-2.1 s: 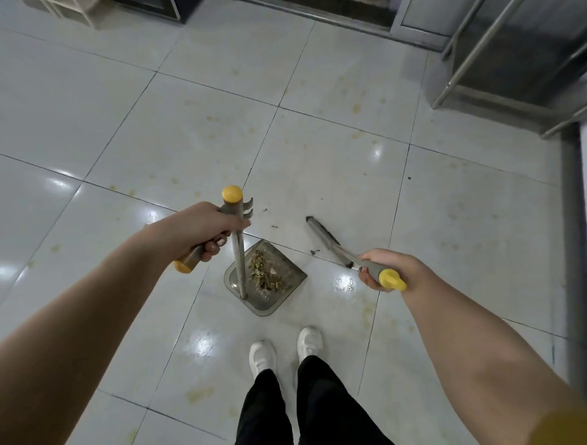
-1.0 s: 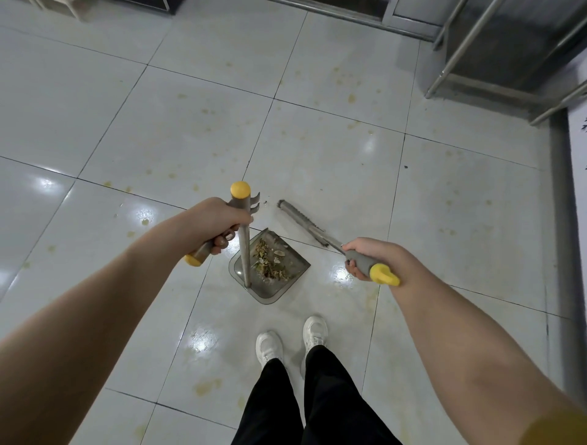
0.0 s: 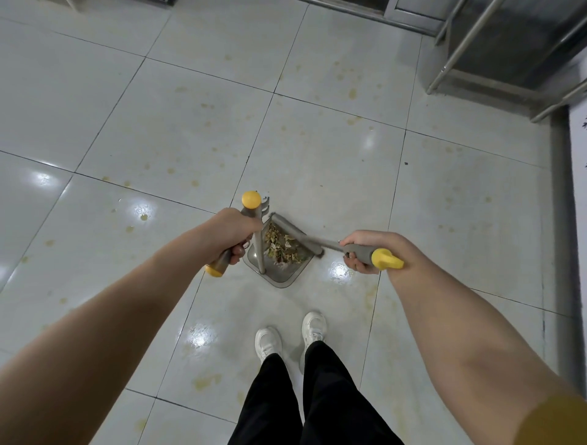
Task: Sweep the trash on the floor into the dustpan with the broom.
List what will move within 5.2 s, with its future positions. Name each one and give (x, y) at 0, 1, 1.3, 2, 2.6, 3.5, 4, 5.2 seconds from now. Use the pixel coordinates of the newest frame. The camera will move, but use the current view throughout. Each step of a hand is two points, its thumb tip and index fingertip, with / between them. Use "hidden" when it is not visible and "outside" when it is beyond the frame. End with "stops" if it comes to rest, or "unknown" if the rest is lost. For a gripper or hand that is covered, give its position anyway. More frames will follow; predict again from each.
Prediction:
gray long-handled dustpan: (278, 255) (168, 232) (143, 176) (105, 131) (91, 142) (92, 150) (89, 153) (76, 169)
gray broom with yellow tip: (330, 245) (304, 194) (293, 160) (243, 159) (191, 160) (181, 172) (192, 169) (195, 172)
pile of trash scraps: (282, 247) (171, 227) (148, 174) (108, 127) (88, 134) (92, 148) (90, 149) (77, 164)
left hand: (257, 228)/(248, 234) (147, 161)/(122, 160) (130, 125)/(103, 120) (118, 78)/(98, 66) (99, 79)/(82, 69) (99, 90)/(81, 81) (93, 97)/(74, 88) (66, 125)/(43, 116)
right hand: (340, 247)/(346, 256) (302, 197)/(308, 204) (290, 167)/(296, 172) (241, 170)/(242, 176) (207, 161)/(208, 163) (195, 176)/(195, 179) (203, 178)/(201, 183) (207, 183)/(205, 191)

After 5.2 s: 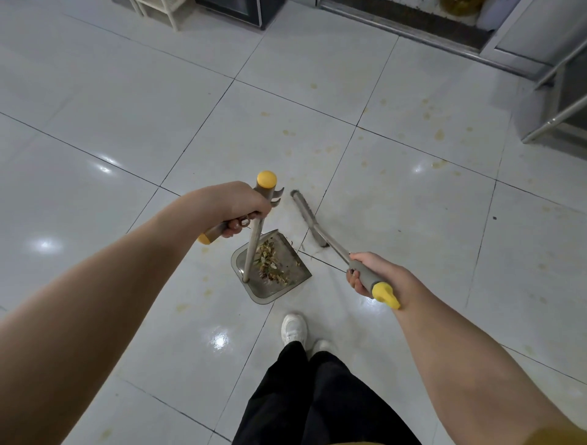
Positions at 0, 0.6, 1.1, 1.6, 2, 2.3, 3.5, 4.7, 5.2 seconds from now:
gray long-handled dustpan: (269, 268) (263, 281) (218, 304) (202, 299) (199, 305) (200, 302) (203, 300) (200, 317) (191, 365)
gray broom with yellow tip: (337, 248) (324, 268) (301, 285) (295, 276) (295, 292) (307, 282) (288, 300) (309, 290) (346, 294)
pile of trash scraps: (270, 262) (264, 275) (222, 300) (202, 295) (196, 304) (199, 298) (196, 296) (176, 322) (167, 377)
left hand: (259, 216)/(250, 213) (252, 233)/(240, 233) (191, 273)/(174, 274) (176, 284)/(158, 287) (169, 286)/(151, 287) (168, 285)/(151, 288) (172, 283)/(156, 286) (167, 289)/(146, 291) (186, 288)/(156, 290)
right hand: (346, 260)/(350, 272) (333, 277)/(339, 293) (318, 284)/(323, 302) (302, 287)/(303, 301) (316, 290)/(320, 308) (324, 286)/(328, 304) (297, 305)/(301, 323) (321, 291)/(323, 312) (356, 297)/(361, 321)

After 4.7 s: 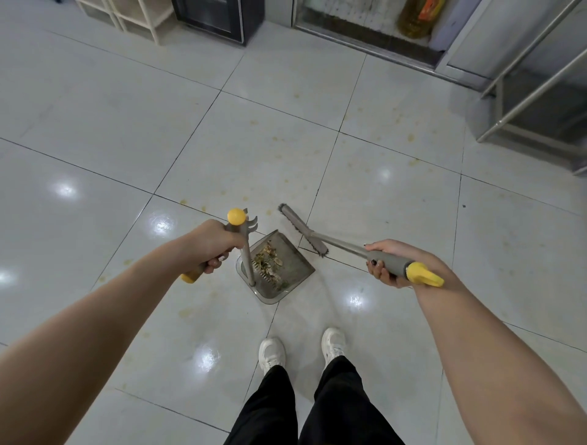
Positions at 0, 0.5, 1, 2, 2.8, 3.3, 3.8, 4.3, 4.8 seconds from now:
gray long-handled dustpan: (274, 268) (290, 294) (432, 297) (501, 194) (530, 146) (516, 155) (491, 152) (523, 119) (499, 107)
gray broom with yellow tip: (351, 249) (387, 244) (499, 262) (536, 215) (525, 182) (500, 218) (502, 215) (509, 177) (491, 185)
pile of trash scraps: (268, 263) (290, 290) (459, 297) (547, 174) (558, 127) (553, 133) (537, 121) (555, 97) (545, 69)
left hand: (241, 247)/(228, 246) (277, 232)/(262, 229) (417, 228)/(411, 224) (506, 156)/(504, 147) (524, 130)/(528, 119) (509, 133)/(518, 121) (502, 112)/(507, 100) (519, 95)/(526, 80) (508, 90)/(515, 76)
right hand: (360, 250)/(368, 264) (395, 247)/(403, 264) (503, 269)/(514, 284) (533, 220)/(534, 223) (523, 189)/(526, 192) (508, 232)/(502, 242) (504, 223)/(501, 231) (509, 178)/(501, 184) (489, 196)/(495, 194)

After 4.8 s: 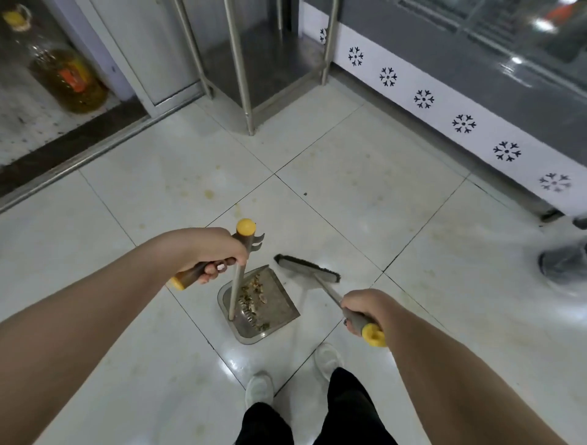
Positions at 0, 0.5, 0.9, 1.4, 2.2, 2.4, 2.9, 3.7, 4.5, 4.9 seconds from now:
gray long-handled dustpan: (258, 305) (206, 354) (216, 323) (233, 311) (234, 320) (236, 323) (224, 337) (207, 350) (198, 374) (206, 408)
gray broom with yellow tip: (332, 294) (327, 345) (343, 317) (300, 327) (316, 298) (302, 300) (286, 319) (277, 331) (282, 347) (323, 353)
pile of trash scraps: (251, 299) (204, 345) (213, 316) (230, 305) (231, 315) (234, 320) (228, 324) (213, 339) (194, 369) (201, 404)
left hand: (240, 264)/(228, 261) (220, 279)/(208, 277) (221, 263)/(207, 259) (234, 247)/(223, 243) (225, 253)/(215, 250) (209, 258)/(199, 254) (211, 263)/(201, 263) (190, 274)/(180, 277) (193, 308)/(179, 309) (216, 299)/(191, 308)
right hand: (342, 304)/(346, 305) (336, 364)/(335, 386) (344, 329)/(341, 339) (295, 343)/(295, 357) (316, 305)/(315, 314) (300, 308)/(299, 315) (298, 322)/(302, 339) (294, 333)/(298, 351) (296, 343)/(296, 359) (343, 328)/(335, 345)

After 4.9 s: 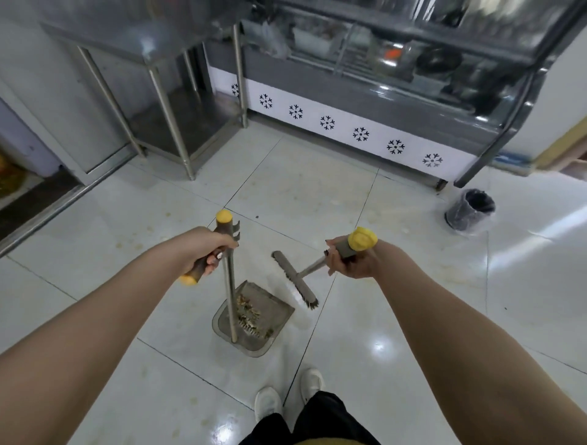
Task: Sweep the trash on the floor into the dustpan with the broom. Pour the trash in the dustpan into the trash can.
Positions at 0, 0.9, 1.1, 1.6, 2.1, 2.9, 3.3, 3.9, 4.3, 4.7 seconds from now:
gray long-handled dustpan: (252, 318) (492, 328) outside outside outside outside outside outside outside outside
gray broom with yellow tip: (316, 265) (557, 338) outside outside outside outside outside outside outside outside
pile of trash scraps: (248, 317) (489, 324) outside outside outside outside outside outside outside outside
left hand: (236, 246)/(223, 252) (519, 212)/(516, 221) outside outside outside outside outside outside outside outside
right hand: (323, 245)/(322, 256) (579, 302)/outside outside outside outside outside outside outside outside outside

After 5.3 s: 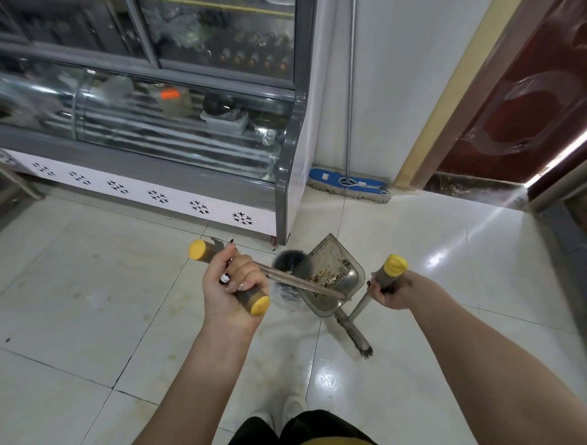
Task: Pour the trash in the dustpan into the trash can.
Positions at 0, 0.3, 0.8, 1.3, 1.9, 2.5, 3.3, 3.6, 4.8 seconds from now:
gray long-handled dustpan: (328, 276) (308, 274) (257, 269) (238, 269) (238, 268) (243, 266) (248, 268) (248, 268) (224, 265)
gray broom with yellow tip: (363, 302) (347, 296) (315, 309) (295, 322) (290, 316) (288, 321) (290, 322) (289, 323) (272, 328)
pile of trash scraps: (327, 279) (307, 277) (252, 275) (233, 276) (233, 275) (237, 273) (239, 276) (239, 276) (221, 285)
left hand: (244, 250)/(228, 267) (222, 258)/(212, 272) (180, 277)/(171, 295) (185, 302)/(187, 308) (169, 296)/(180, 308) (183, 323)/(179, 319) (152, 314)/(158, 322) (139, 313)/(157, 322) (98, 340)/(116, 343)
right hand: (372, 278)/(373, 279) (354, 269)/(354, 273) (326, 280)/(324, 284) (310, 291)/(306, 294) (305, 287)/(302, 290) (302, 293)/(299, 296) (305, 295)/(301, 298) (302, 295)/(298, 299) (283, 301)/(279, 306)

